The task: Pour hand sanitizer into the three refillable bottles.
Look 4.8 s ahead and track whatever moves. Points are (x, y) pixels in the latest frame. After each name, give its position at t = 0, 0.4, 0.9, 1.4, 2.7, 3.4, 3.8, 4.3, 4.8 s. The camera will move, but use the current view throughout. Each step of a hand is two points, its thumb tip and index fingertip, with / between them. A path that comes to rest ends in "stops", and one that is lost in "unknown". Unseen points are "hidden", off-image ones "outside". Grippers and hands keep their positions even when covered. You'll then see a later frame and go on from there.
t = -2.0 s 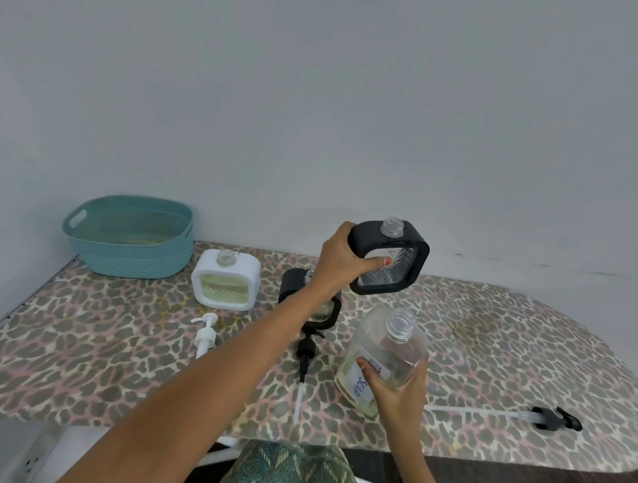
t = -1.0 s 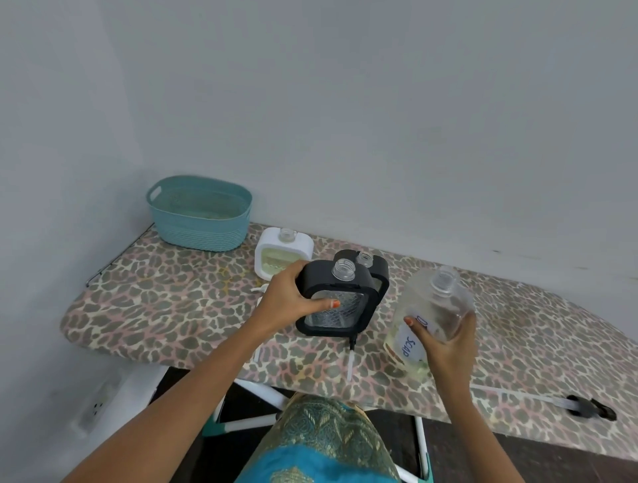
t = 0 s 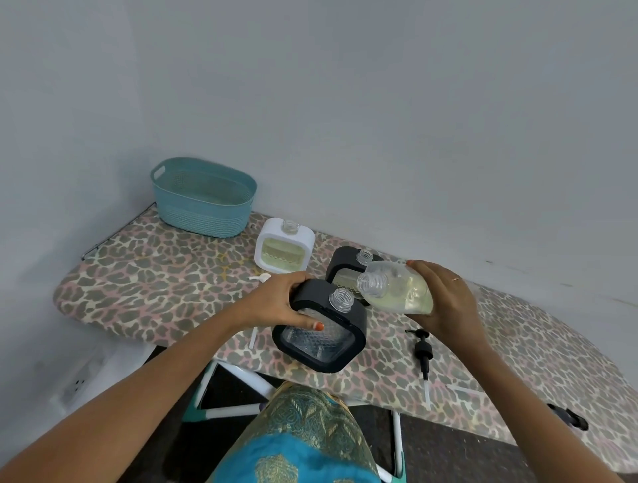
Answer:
clear bottle labeled DISH SOAP: (411, 289) (420, 289) (425, 284) (432, 283) (447, 273) (451, 270) (453, 267) (457, 264) (460, 262)
right hand: (393, 303)/(408, 262) (396, 304)/(405, 262) (411, 298)/(404, 259) (423, 292)/(410, 257) (438, 286)/(422, 249) (441, 281)/(425, 245) (443, 284)/(428, 243) (446, 285)/(430, 242) (450, 277)/(433, 239)

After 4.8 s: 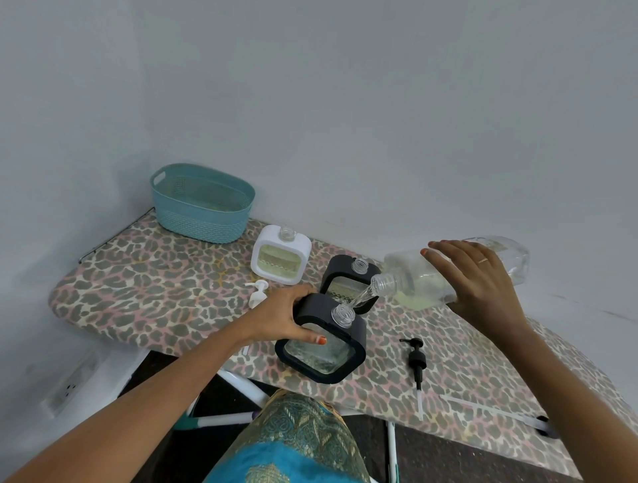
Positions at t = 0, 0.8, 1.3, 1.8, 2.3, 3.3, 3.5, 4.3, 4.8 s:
clear bottle labeled DISH SOAP: (453, 272) (456, 270) (457, 268) (456, 266) (458, 264) (460, 262) (460, 262) (458, 259) (457, 256)
right hand: (443, 286)/(426, 249) (446, 283)/(428, 245) (450, 281)/(429, 244) (447, 283)/(428, 244) (448, 275)/(430, 242) (457, 274)/(427, 243) (453, 279)/(425, 246) (457, 268)/(421, 242) (459, 254)/(418, 239)

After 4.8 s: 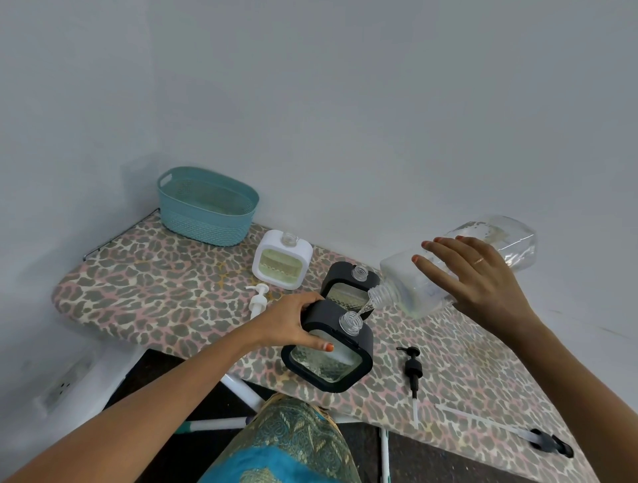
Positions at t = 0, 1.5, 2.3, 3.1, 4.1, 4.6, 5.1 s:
black square refillable bottle: (328, 346) (331, 344) (346, 341) (436, 311) (422, 319) (421, 318) (428, 318)
clear bottle labeled DISH SOAP: (456, 266) (451, 266) (442, 307) (522, 340) (501, 341) stops
left hand: (334, 346)/(335, 313) (336, 346)/(339, 308) (348, 341)/(352, 303) (438, 314)/(429, 281) (426, 320)/(415, 293) (424, 320)/(414, 292) (432, 319)/(422, 281)
right hand: (458, 264)/(418, 248) (454, 262)/(412, 251) (423, 327)/(433, 279) (503, 333)/(541, 323) (487, 328)/(519, 331) (481, 334)/(515, 333) (502, 339)/(541, 334)

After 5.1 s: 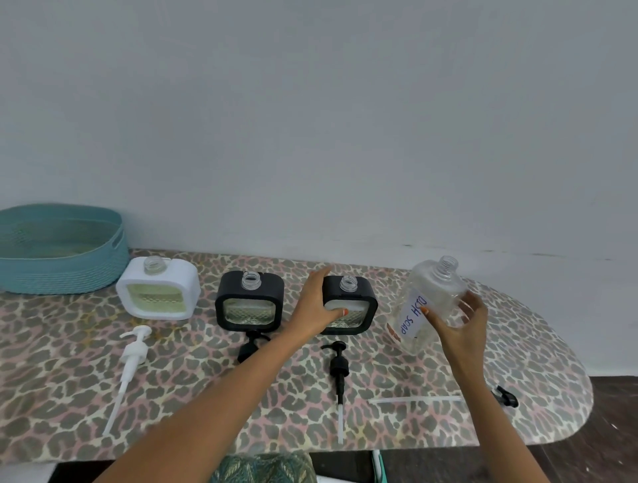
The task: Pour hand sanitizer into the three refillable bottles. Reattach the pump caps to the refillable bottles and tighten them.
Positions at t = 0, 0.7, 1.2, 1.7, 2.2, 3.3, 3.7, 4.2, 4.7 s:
clear bottle labeled DISH SOAP: (426, 305) (396, 322) stops
white pump cap: (134, 356) (134, 356) (134, 356) (134, 356) (132, 354) (150, 210) (150, 249) (154, 259) (154, 259)
left hand: (347, 307)/(330, 266) (263, 322)/(252, 282) (139, 306)/(123, 268) (146, 276)/(130, 243) (153, 277)/(148, 251) (150, 283)/(146, 252) stops
right hand: (422, 307)/(462, 289) (328, 331)/(352, 301) (173, 322)/(198, 296) (133, 340)/(152, 321) (122, 349)/(135, 349) (147, 213)/(163, 196) (149, 256)/(158, 238) (144, 270)/(164, 254) (149, 270)/(159, 250)

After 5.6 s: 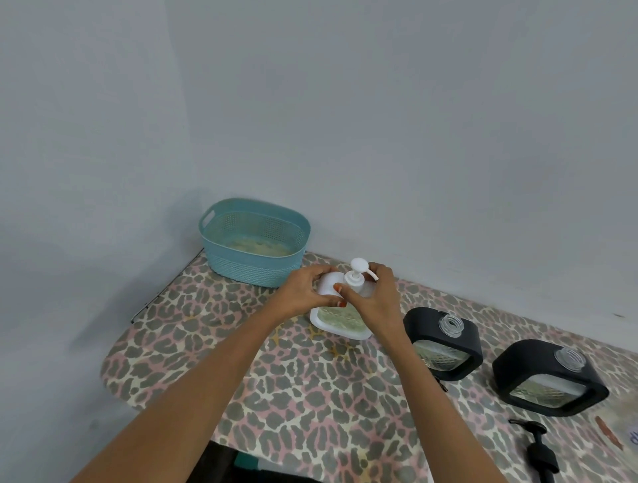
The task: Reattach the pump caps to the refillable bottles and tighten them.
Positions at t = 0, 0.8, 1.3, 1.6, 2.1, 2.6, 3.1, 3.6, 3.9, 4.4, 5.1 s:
black pump cap: (442, 385) (442, 385) (442, 385) (442, 385) (442, 385) (442, 385) (442, 385) (442, 385) (442, 385) (431, 408) (458, 388)
left hand: (344, 302)/(336, 268) (345, 302)/(337, 266) (344, 302)/(336, 268) (344, 302)/(335, 267) (345, 302)/(336, 267) (346, 301)/(336, 268) (344, 301)/(336, 265) (347, 312)/(344, 279) (396, 332)/(391, 300) (438, 339)/(427, 299) (435, 338)/(427, 300)
right hand: (337, 283)/(360, 266) (347, 286)/(351, 261) (336, 283)/(356, 270) (350, 289)/(350, 270) (339, 285)/(357, 271) (344, 283)/(352, 269) (344, 286)/(356, 268) (382, 305)/(384, 291) (428, 341)/(427, 331) (429, 388)/(440, 383) (445, 376)/(451, 380)

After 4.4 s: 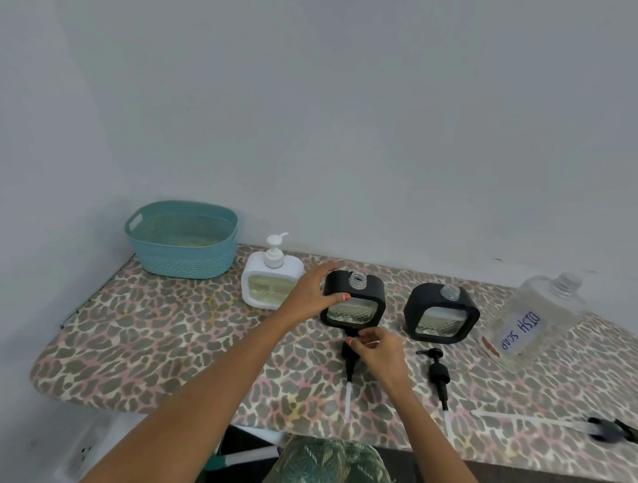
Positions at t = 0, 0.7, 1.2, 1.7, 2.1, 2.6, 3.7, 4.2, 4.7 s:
black pump cap: (350, 352) (363, 327) (390, 222) (366, 255) (360, 275) stops
right hand: (348, 336)/(359, 333) (354, 320)/(362, 325) (384, 221)/(389, 213) (362, 257)/(369, 245) (356, 279)/(360, 264) (344, 282)/(363, 262) (343, 278)/(363, 266) (345, 279)/(362, 270) (353, 280)/(359, 268)

